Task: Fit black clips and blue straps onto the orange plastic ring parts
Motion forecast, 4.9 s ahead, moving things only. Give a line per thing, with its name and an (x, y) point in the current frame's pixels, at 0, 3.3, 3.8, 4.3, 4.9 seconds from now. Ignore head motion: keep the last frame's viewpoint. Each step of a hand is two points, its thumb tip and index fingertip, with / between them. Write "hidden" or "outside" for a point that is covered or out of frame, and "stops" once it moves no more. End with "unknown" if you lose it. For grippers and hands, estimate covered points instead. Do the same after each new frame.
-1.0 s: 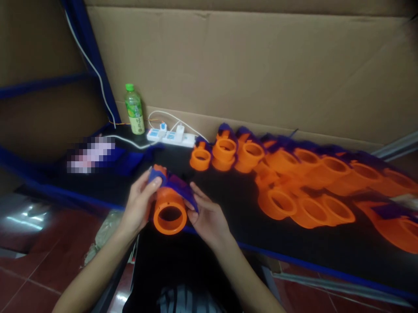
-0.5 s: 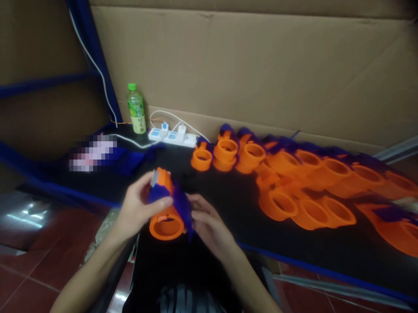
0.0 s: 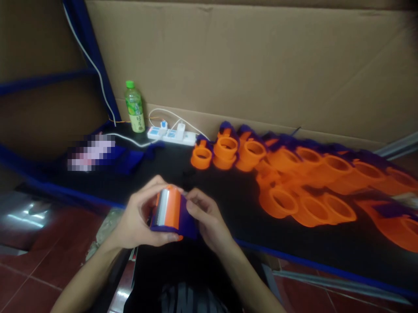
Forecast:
orange ring part with blue cover: (172, 213) hidden hidden (398, 228) (398, 228)
orange plastic ring part: (337, 208) (337, 208) (337, 208) (299, 210) (229, 213)
left hand: (177, 235)/(182, 191) (168, 188)/(166, 167) (167, 188)/(166, 168) (165, 186)/(165, 165) (193, 214)/(196, 179)

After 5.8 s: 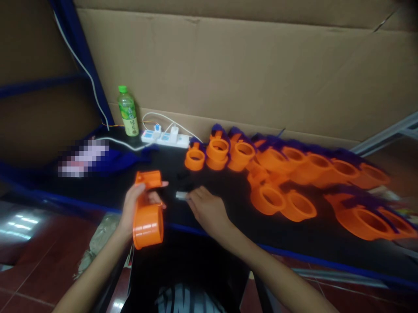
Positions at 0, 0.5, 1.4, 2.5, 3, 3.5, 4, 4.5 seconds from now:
orange plastic ring part: (148, 213) (160, 220) (169, 222) (171, 221) (161, 224) (160, 221) (164, 215) (158, 224)
small metal blade: (182, 196) (192, 185) (169, 181) (164, 182) (156, 181) (154, 178) (155, 176) (159, 179)
black clip: (183, 176) (184, 178) (185, 183) (165, 187) (158, 186) (156, 183) (156, 182) (160, 185)
small blue plastic piece: hidden hidden hidden (147, 153) (157, 160) (164, 166) (163, 173) (168, 184)
left hand: (146, 182)/(162, 182) (164, 189)/(167, 180) (169, 190)/(170, 186) (165, 189)/(167, 186) (151, 181)/(160, 185) (147, 179)/(165, 189) (150, 178)/(159, 183) (155, 182)/(160, 185)
right hand: (190, 198)/(188, 200) (194, 187)/(190, 182) (191, 188)/(187, 182) (176, 189)/(175, 192) (152, 165)/(143, 159) (174, 172)/(163, 171) (167, 170)/(159, 168) (173, 190)/(163, 178)

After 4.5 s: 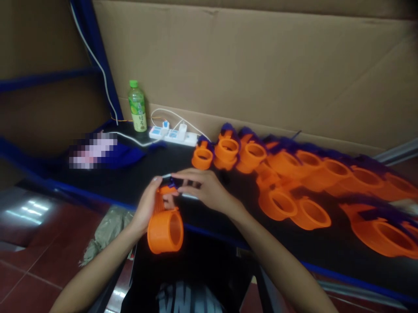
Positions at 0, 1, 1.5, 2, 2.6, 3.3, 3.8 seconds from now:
orange plastic ring part: (165, 221) (173, 226) (163, 224) (161, 222) (168, 207) (182, 196) (181, 194)
small blue plastic piece: (176, 182) (179, 196) (162, 193) (150, 190) (145, 178) (151, 181) (154, 180)
curved blue plastic strap: (132, 156) (132, 156) (132, 156) (147, 152) (170, 146) (180, 166) (189, 174)
left hand: (163, 179)/(167, 182) (177, 200)/(169, 184) (164, 192)/(164, 188) (153, 187)/(157, 182) (148, 177)/(157, 173) (158, 179)/(151, 172) (159, 177)/(151, 170)
right hand: (180, 188)/(171, 175) (186, 200)/(178, 190) (170, 179)/(161, 171) unknown

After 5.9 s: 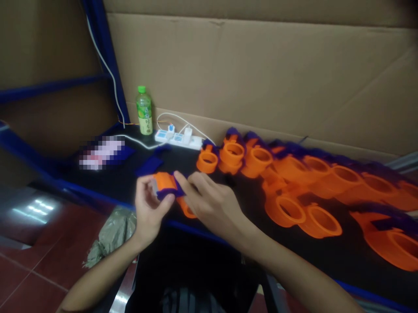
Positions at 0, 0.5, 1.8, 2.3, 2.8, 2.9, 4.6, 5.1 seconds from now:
orange plastic ring part: (178, 194) (176, 195) (187, 213) (197, 202) (205, 210) (205, 211) (377, 227) (377, 226)
small metal blade: (153, 185) (157, 188) (169, 213) (175, 177) (185, 186) (186, 187) hidden hidden
small blue plastic piece: (166, 194) (168, 201) (179, 231) (183, 188) (198, 199) (199, 201) hidden hidden
curved blue plastic strap: (180, 188) (180, 192) (210, 216) (202, 189) (215, 194) (215, 195) (387, 212) (403, 218)
left hand: (172, 193)/(157, 180) (183, 199)/(160, 179) (195, 234)/(178, 189) (194, 190)/(180, 165) (182, 183)/(188, 172) (181, 184)/(188, 173) (181, 189)/(184, 188) (182, 191)/(185, 192)
right hand: (190, 187)/(179, 173) (191, 194)/(180, 176) (201, 200)/(198, 200) (190, 221)/(203, 182) (205, 232)/(216, 181) (206, 234)/(217, 182) (357, 225)/(386, 217) (349, 225)/(354, 207)

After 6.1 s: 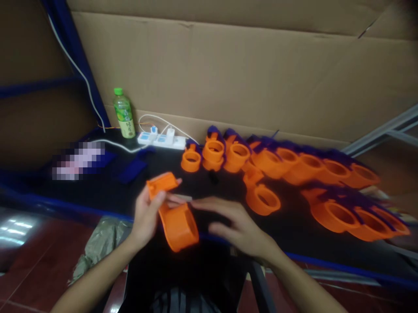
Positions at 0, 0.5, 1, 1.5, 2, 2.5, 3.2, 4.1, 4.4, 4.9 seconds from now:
orange plastic ring part: (174, 215) (165, 219) (167, 225) (168, 229) (172, 224) (174, 225) (159, 228) (156, 224) (159, 225) (162, 227)
small metal blade: (183, 198) (184, 192) (188, 182) (172, 187) (172, 183) (171, 183) (164, 182) (164, 180) (162, 181) (165, 183)
black clip: (213, 177) (213, 177) (211, 178) (210, 178) (208, 178) (172, 188) (163, 188) (174, 187) (167, 186) (164, 188)
left hand: (163, 187)/(168, 176) (167, 185)/(170, 185) (174, 191)/(177, 190) (178, 197)/(181, 194) (175, 191)/(178, 187) (178, 194)/(177, 190) (164, 189)/(168, 191) (156, 179)/(171, 188) (158, 180)/(167, 199) (159, 183)/(168, 198)
right hand: (203, 227)/(192, 203) (193, 193)/(191, 195) (193, 183)/(192, 183) (180, 186)/(176, 185) (215, 182)/(212, 177) (182, 190)/(184, 186) (174, 194)/(172, 192) (184, 187)/(188, 185) (173, 187)/(166, 181) (171, 193)/(165, 192)

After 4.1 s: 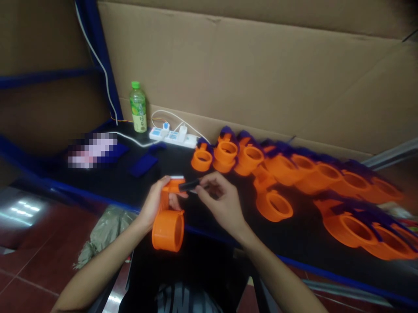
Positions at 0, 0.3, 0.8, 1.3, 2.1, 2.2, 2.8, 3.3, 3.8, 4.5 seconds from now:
small metal blade: (176, 177) (175, 178) (177, 180) (171, 174) (166, 175) (163, 173) (170, 177) (174, 178) (175, 180) (170, 180)
black clip: (189, 185) (182, 183) (177, 185) (170, 180) (165, 181) (163, 179) (169, 182) stops
small blue plastic piece: (156, 149) (156, 149) (156, 149) (156, 149) (159, 149) (165, 152) (179, 182) (182, 188) stops
left hand: (169, 175)/(183, 185) (171, 176)/(179, 196) (172, 180)/(180, 195) (164, 174)/(180, 191) (161, 174)/(170, 172) (160, 173)/(173, 176) (165, 175)/(172, 189) (168, 176)/(176, 187) (169, 178)/(177, 187) (177, 191)/(176, 182)
right hand: (199, 186)/(202, 184) (188, 185)/(181, 178) (185, 190)/(179, 189) (187, 167)/(180, 165) (165, 149)/(162, 147) (171, 155)/(170, 151) (184, 188)/(177, 177) (189, 194)/(180, 181) stops

